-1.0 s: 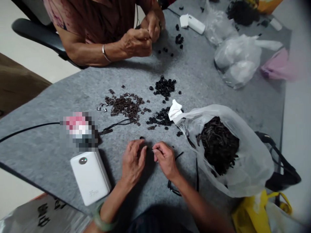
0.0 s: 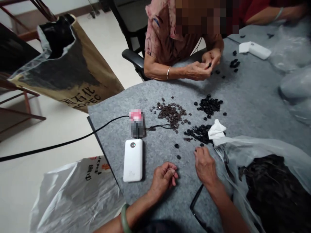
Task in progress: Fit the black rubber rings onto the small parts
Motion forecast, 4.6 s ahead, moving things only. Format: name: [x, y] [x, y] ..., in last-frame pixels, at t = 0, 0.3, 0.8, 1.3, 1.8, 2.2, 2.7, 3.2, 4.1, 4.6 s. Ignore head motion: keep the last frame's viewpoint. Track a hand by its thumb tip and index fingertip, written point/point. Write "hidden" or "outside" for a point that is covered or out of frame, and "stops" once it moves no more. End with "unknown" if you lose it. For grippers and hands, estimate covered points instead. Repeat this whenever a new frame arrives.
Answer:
left hand: [176, 167]/[175, 170] [176, 168]/[175, 170] [178, 169]/[174, 170] [177, 169]/[175, 170] [174, 169]/[173, 169] [176, 170]/[173, 168] [177, 178]/[175, 168] [180, 181]/[178, 173] [184, 177]/[180, 183] [182, 177]/[177, 182]
right hand: [195, 152]/[193, 154] [191, 144]/[187, 143] [194, 145]/[191, 143] unknown

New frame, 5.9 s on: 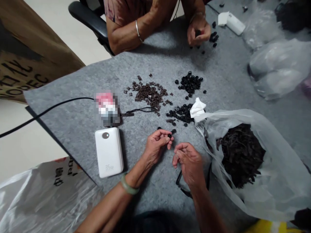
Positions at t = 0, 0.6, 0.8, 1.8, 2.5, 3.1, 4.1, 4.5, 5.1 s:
small black plastic part: [170, 136] [168, 128] [166, 128] [180, 142] [181, 144] [181, 145] [174, 134] stops
left hand: [172, 138]/[170, 135] [168, 130]/[170, 128] [168, 128]/[169, 129] [181, 142]/[179, 140] [182, 145]/[180, 143] [182, 146]/[180, 145] [175, 136]/[170, 134] stops
right hand: [177, 150]/[176, 150] [176, 143]/[174, 146] [175, 143]/[173, 143] [186, 141]/[185, 143] [184, 143]/[185, 143] [184, 145]/[180, 149] [191, 133]/[186, 130] [187, 127]/[184, 125] [203, 118]/[201, 111]

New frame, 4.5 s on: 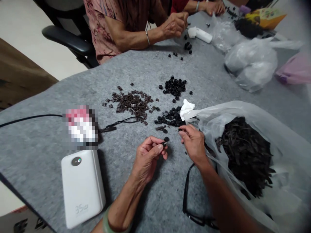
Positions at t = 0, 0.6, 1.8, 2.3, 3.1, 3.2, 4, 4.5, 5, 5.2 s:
small black plastic part: [163, 143] [163, 144] [161, 144] [159, 142] [162, 143] [163, 144] [166, 146] [167, 147] stops
black rubber ring: hidden hidden [176, 93] [171, 112] [173, 141] [173, 141] [171, 144] [172, 147] [178, 147] [179, 147]
left hand: [167, 145]/[162, 144] [166, 145]/[162, 144] [161, 142]/[161, 145] [161, 141]/[159, 143] [164, 144]/[161, 144] [165, 145]/[162, 145] [168, 147]/[165, 146] [168, 147]/[165, 147] [169, 149]/[167, 148] [170, 149]/[168, 149]
right hand: [180, 131]/[177, 130] [195, 119]/[192, 112] [175, 96]/[172, 96] [171, 112]/[170, 110] [173, 140]/[174, 140] [174, 141]/[175, 140] [171, 145]/[170, 141] [172, 149]/[171, 146] [178, 149]/[176, 144] [179, 147]/[175, 144]

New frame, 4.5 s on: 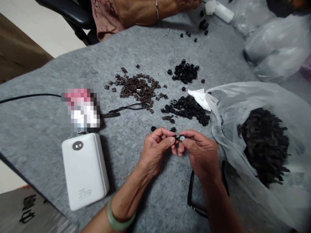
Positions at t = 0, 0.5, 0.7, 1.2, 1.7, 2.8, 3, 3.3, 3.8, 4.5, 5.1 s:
small black plastic part: [176, 137] [177, 138] [178, 139] [178, 139] [178, 139] [181, 142] stops
black rubber ring: [181, 138] [188, 139] [190, 138] [183, 139] [182, 139] [184, 141] stops
left hand: [178, 138]/[174, 137] [180, 139]/[175, 138] [180, 140]/[176, 139] [183, 141]/[179, 140] [183, 141]/[177, 139] [183, 144]/[180, 142] [183, 143]/[180, 139] [183, 143]/[183, 140] [184, 145]/[184, 145] [183, 144]/[181, 142] [182, 143]/[185, 140]
right hand: [182, 140]/[180, 137] [189, 140]/[185, 135] [190, 138]/[184, 135] [184, 141]/[181, 135] [179, 142]/[178, 136] [185, 144]/[181, 136] [184, 144]/[181, 136] [184, 145]/[180, 136] [187, 145]/[182, 140] [184, 145]/[181, 145] [184, 147]/[184, 143]

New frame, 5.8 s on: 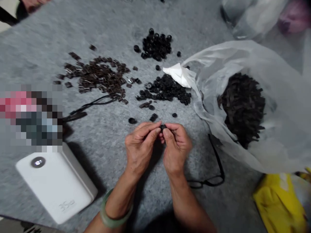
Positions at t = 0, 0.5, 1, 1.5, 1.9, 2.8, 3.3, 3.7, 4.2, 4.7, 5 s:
small black plastic part: [162, 128] [166, 129] [163, 130] [161, 131] [161, 133] [164, 133] [165, 134] [165, 132] [166, 135] [164, 134] [163, 135]
black rubber ring: [163, 127] [167, 128] [165, 130] [163, 130] [163, 133] [165, 133] [167, 134] [167, 131] [168, 135] [166, 134] [165, 135]
left hand: [161, 128]/[164, 123] [166, 131]/[165, 126] [166, 132]/[163, 130] [164, 132]/[160, 128] [164, 135]/[157, 133] [166, 135]/[160, 133] [168, 135]/[160, 136] [166, 133]/[165, 133] [171, 138]/[171, 128] [168, 136]/[170, 131] [167, 139]/[172, 131]
right hand: [167, 128]/[165, 129] [171, 127]/[163, 129] [169, 131]/[163, 131] [161, 137]/[162, 130] [158, 138]/[162, 132] [163, 137]/[164, 131] [163, 138]/[165, 132] [165, 137]/[160, 130] [170, 134]/[161, 132] [168, 133]/[163, 131] [167, 135]/[165, 133]

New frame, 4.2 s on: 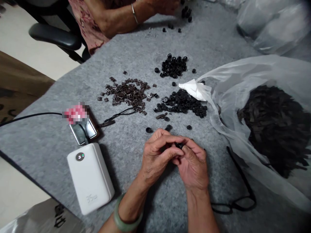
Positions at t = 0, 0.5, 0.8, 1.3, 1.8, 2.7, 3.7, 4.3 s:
small black plastic part: [178, 146] [176, 145] [175, 145] [176, 144] [177, 144] [176, 142] [174, 140] [171, 141]
black rubber ring: [180, 146] [178, 145] [178, 145] [178, 144] [179, 144] [179, 143] [185, 143] [186, 142]
left hand: [183, 149]/[184, 139] [180, 147]/[183, 142] [180, 150]/[185, 142] [178, 145]/[182, 139] [181, 148]/[181, 141] [179, 145]/[178, 140] [177, 142]/[176, 138] [181, 144]/[177, 139]
right hand: [182, 145]/[173, 142] [180, 144]/[176, 141] [180, 146]/[178, 144] [181, 145]/[180, 145] [182, 146]/[181, 145] [183, 149]/[182, 144] [185, 145]/[185, 143] [188, 141]/[184, 141]

